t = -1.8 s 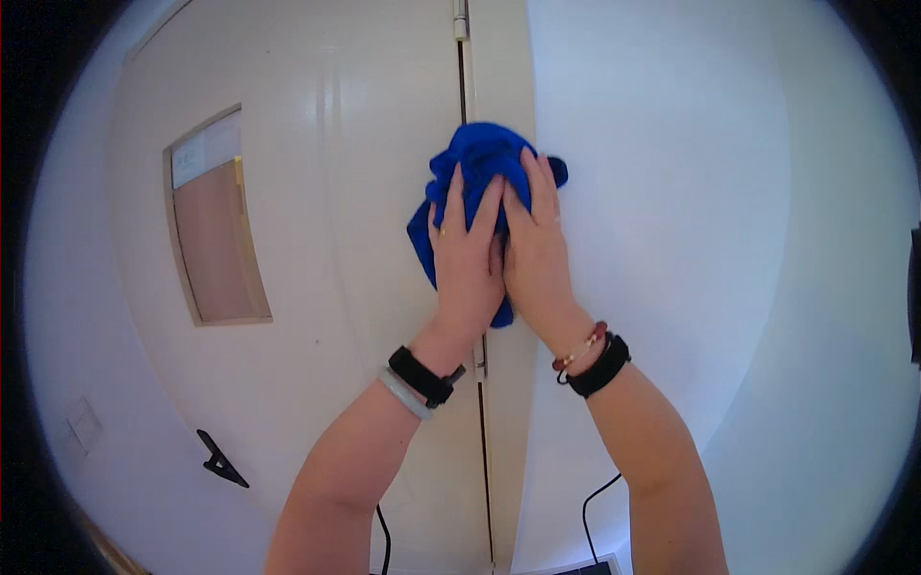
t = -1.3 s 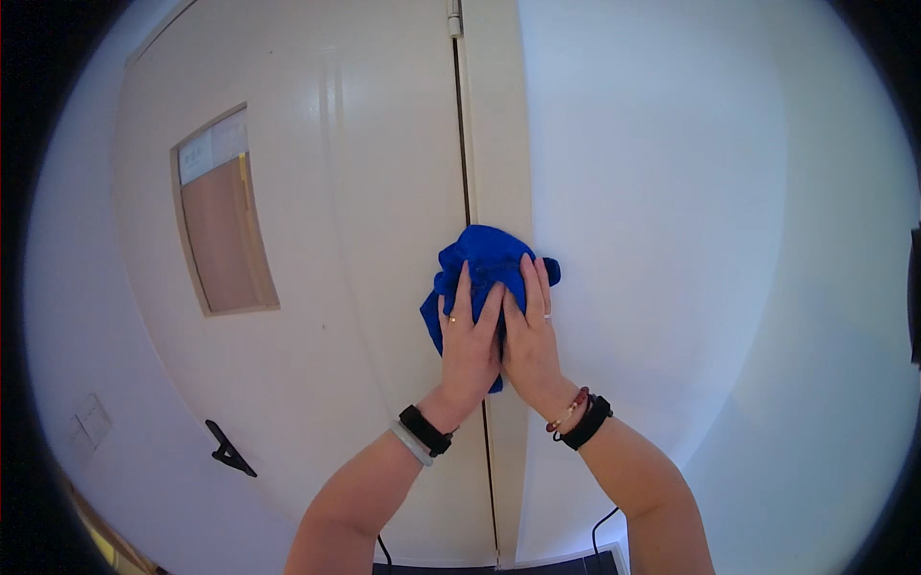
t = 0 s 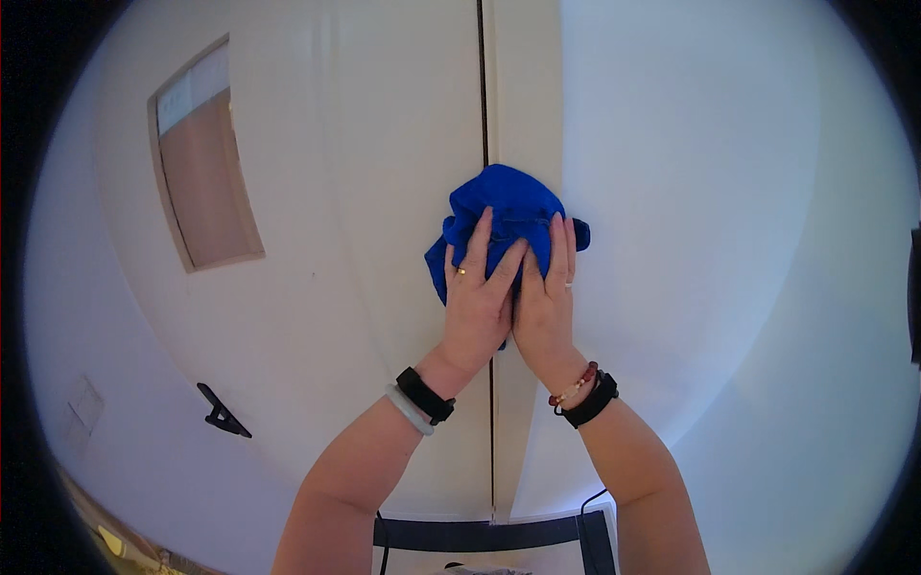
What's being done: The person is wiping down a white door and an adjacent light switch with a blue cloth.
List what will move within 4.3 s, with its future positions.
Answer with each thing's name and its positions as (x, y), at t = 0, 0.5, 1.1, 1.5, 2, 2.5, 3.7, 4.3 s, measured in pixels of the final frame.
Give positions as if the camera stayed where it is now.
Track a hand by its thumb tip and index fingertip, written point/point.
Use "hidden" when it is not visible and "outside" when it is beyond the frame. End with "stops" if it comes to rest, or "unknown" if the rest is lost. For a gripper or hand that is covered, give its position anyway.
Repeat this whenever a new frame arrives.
blue cloth: (504, 234) (493, 269) (441, 170) (447, 264) (442, 292) (493, 192) (490, 299) (414, 195)
left hand: (510, 278)/(524, 240) (504, 311)/(506, 277) (463, 208)/(463, 161) (464, 302)/(462, 268) (459, 330)/(460, 301) (496, 235)/(500, 192) (493, 338)/(496, 308) (430, 242)/(422, 205)
right hand: (522, 274)/(532, 242) (512, 307)/(513, 282) (462, 208)/(468, 166) (464, 301)/(467, 270) (464, 329)/(462, 305) (523, 240)/(521, 191) (496, 338)/(503, 310) (431, 249)/(427, 207)

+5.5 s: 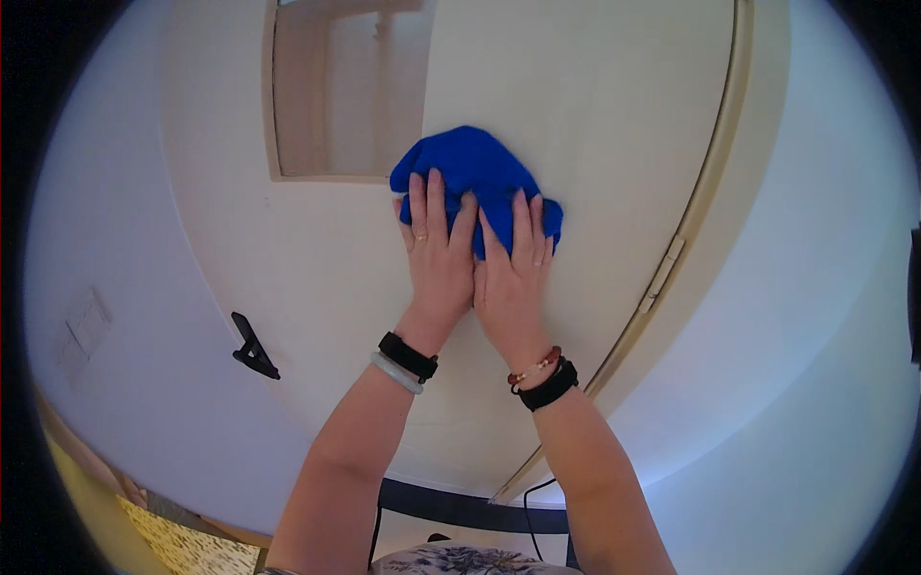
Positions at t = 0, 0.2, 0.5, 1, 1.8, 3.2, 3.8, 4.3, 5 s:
blue cloth: (473, 184) (459, 223) (441, 305) (458, 261) (489, 271) (548, 327) (529, 215) (509, 220) (480, 285)
left hand: (480, 230)/(473, 190) (468, 264)/(458, 231) (450, 332)/(438, 317) (469, 303)/(465, 264) (501, 309)/(501, 277) (553, 359)/(559, 342) (548, 249)/(533, 221) (532, 253)/(522, 231) (500, 310)/(485, 291)
right hand: (487, 256)/(484, 211) (473, 291)/(472, 255) (456, 351)/(452, 334) (475, 311)/(475, 288) (501, 315)/(505, 288) (556, 366)/(569, 339) (538, 270)/(546, 230) (520, 269)/(528, 234) (493, 327)/(500, 294)

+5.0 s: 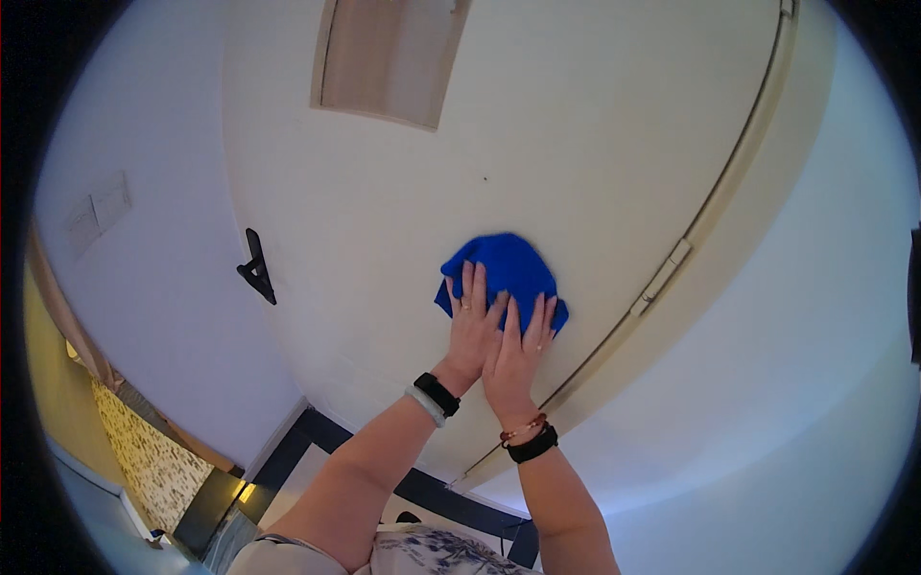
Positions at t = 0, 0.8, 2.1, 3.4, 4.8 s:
blue cloth: (502, 280) (408, 208) (373, 164) (379, 158) (364, 195)
white door with window: (463, 190) (463, 190) (455, 195) (417, 200) (420, 200)
left hand: (516, 316)/(508, 289) (426, 240)/(418, 203) (384, 199)/(388, 172) (389, 171)/(396, 136) (372, 227)/(375, 203)
right hand: (498, 332)/(518, 298) (402, 261)/(410, 222) (366, 216)/(375, 176) (372, 193)/(389, 155) (359, 242)/(370, 217)

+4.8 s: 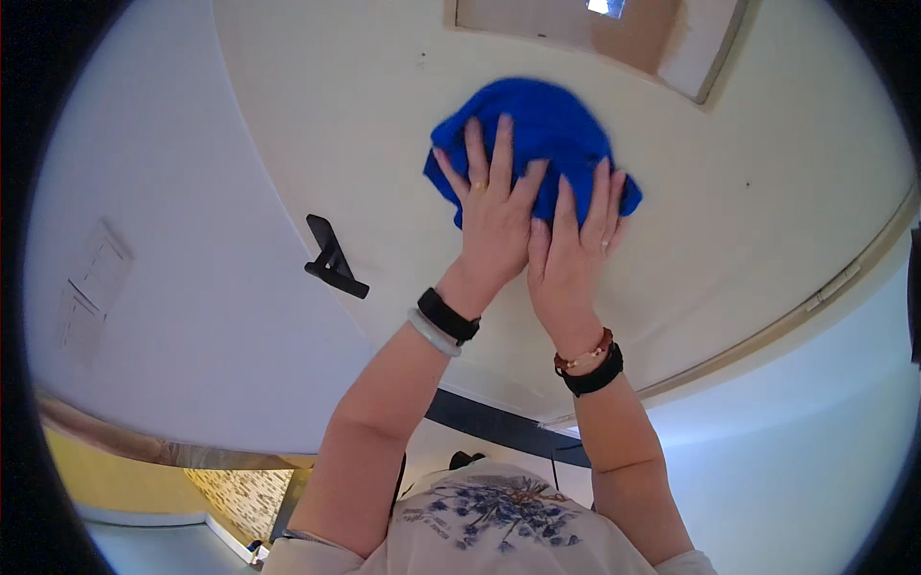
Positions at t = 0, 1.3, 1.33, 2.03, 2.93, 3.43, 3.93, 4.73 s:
blue cloth: (530, 148) (424, 140) (425, 120) (395, 105) (319, 46) (329, 143) (316, 154) (317, 129)
white door with window: (665, 181) (609, 182) (603, 180) (551, 163) (524, 151) stops
left hand: (547, 194)/(544, 158) (438, 186)/(438, 158) (438, 172)/(440, 140) (406, 145)/(401, 120) (345, 70)/(311, 31) (344, 164)/(322, 141) (321, 202)/(296, 166) (334, 156)/(315, 134)
right hand: (541, 222)/(556, 186) (424, 211)/(437, 170) (424, 196)/(438, 152) (391, 167)/(394, 135) (312, 92)/(308, 47) (330, 192)/(328, 163) (324, 190)/(321, 157) (320, 175)/(315, 147)

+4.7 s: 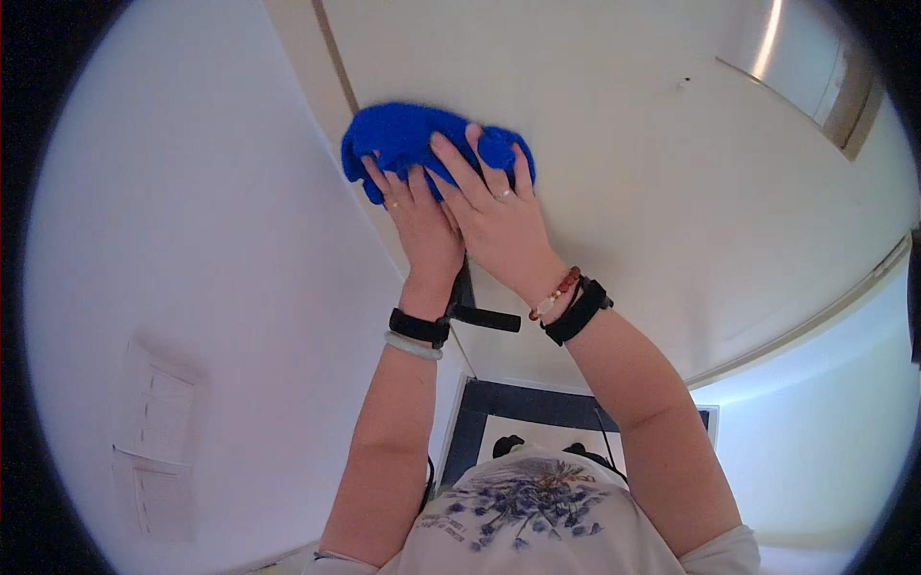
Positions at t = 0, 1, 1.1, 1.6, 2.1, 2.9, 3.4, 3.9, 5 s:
blue cloth: (429, 149) (364, 72) (371, 123) (413, 210) (404, 221) (411, 190) (422, 247) (340, 213) (399, 241)
left hand: (452, 180)/(419, 156) (395, 102)/(347, 74) (410, 150)/(363, 126) (451, 243)/(426, 225) (447, 244)/(420, 225) (460, 220)/(444, 199) (457, 282)/(437, 259) (366, 232)/(355, 221) (404, 262)/(390, 245)
right hand: (455, 208)/(439, 173) (398, 136)/(368, 98) (403, 183)/(375, 149) (436, 252)/(418, 228) (446, 259)/(429, 232) (448, 231)/(430, 210) (460, 286)/(437, 259) (377, 253)/(350, 230) (425, 286)/(416, 252)

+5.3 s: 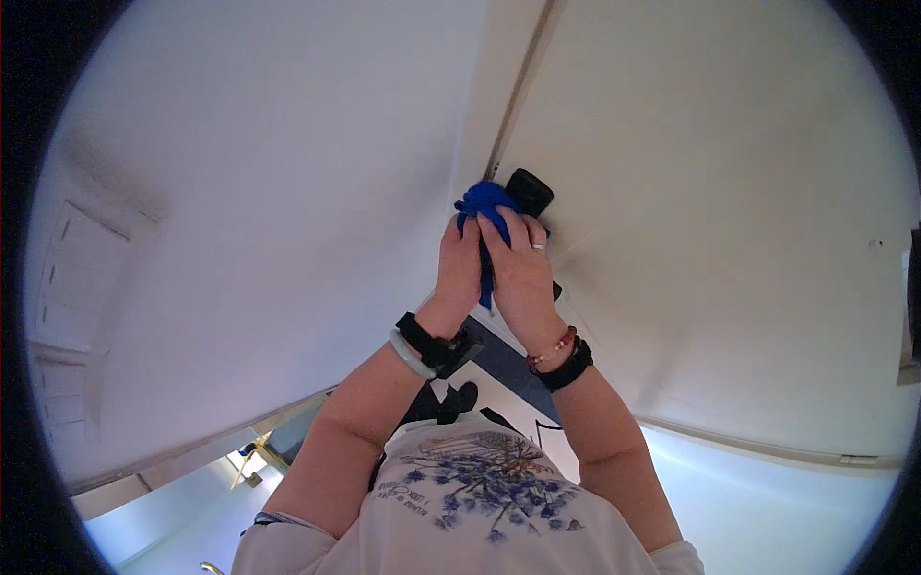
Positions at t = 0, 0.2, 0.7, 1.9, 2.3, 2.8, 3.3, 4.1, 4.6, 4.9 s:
blue cloth: (489, 214) (496, 227) (520, 260) (470, 255) (458, 190) (453, 225) (465, 191) (533, 274) (518, 246) (514, 256)
left hand: (487, 225)/(495, 219) (503, 257)/(498, 224) (551, 315)/(561, 295) (469, 255)/(467, 239) (467, 209)/(469, 183) (456, 233)/(451, 221) (473, 212)/(490, 187) (528, 314)/(510, 270) (540, 298)/(535, 261) (509, 298)/(508, 276)
right hand: (509, 257)/(492, 218) (526, 279)/(522, 250) (554, 318)/(557, 294) (480, 296)/(482, 270) (437, 263)/(444, 233) (440, 277)/(452, 243) (442, 254)/(457, 226) (563, 287)/(567, 269) (519, 268)/(517, 237) (520, 271)/(510, 250)

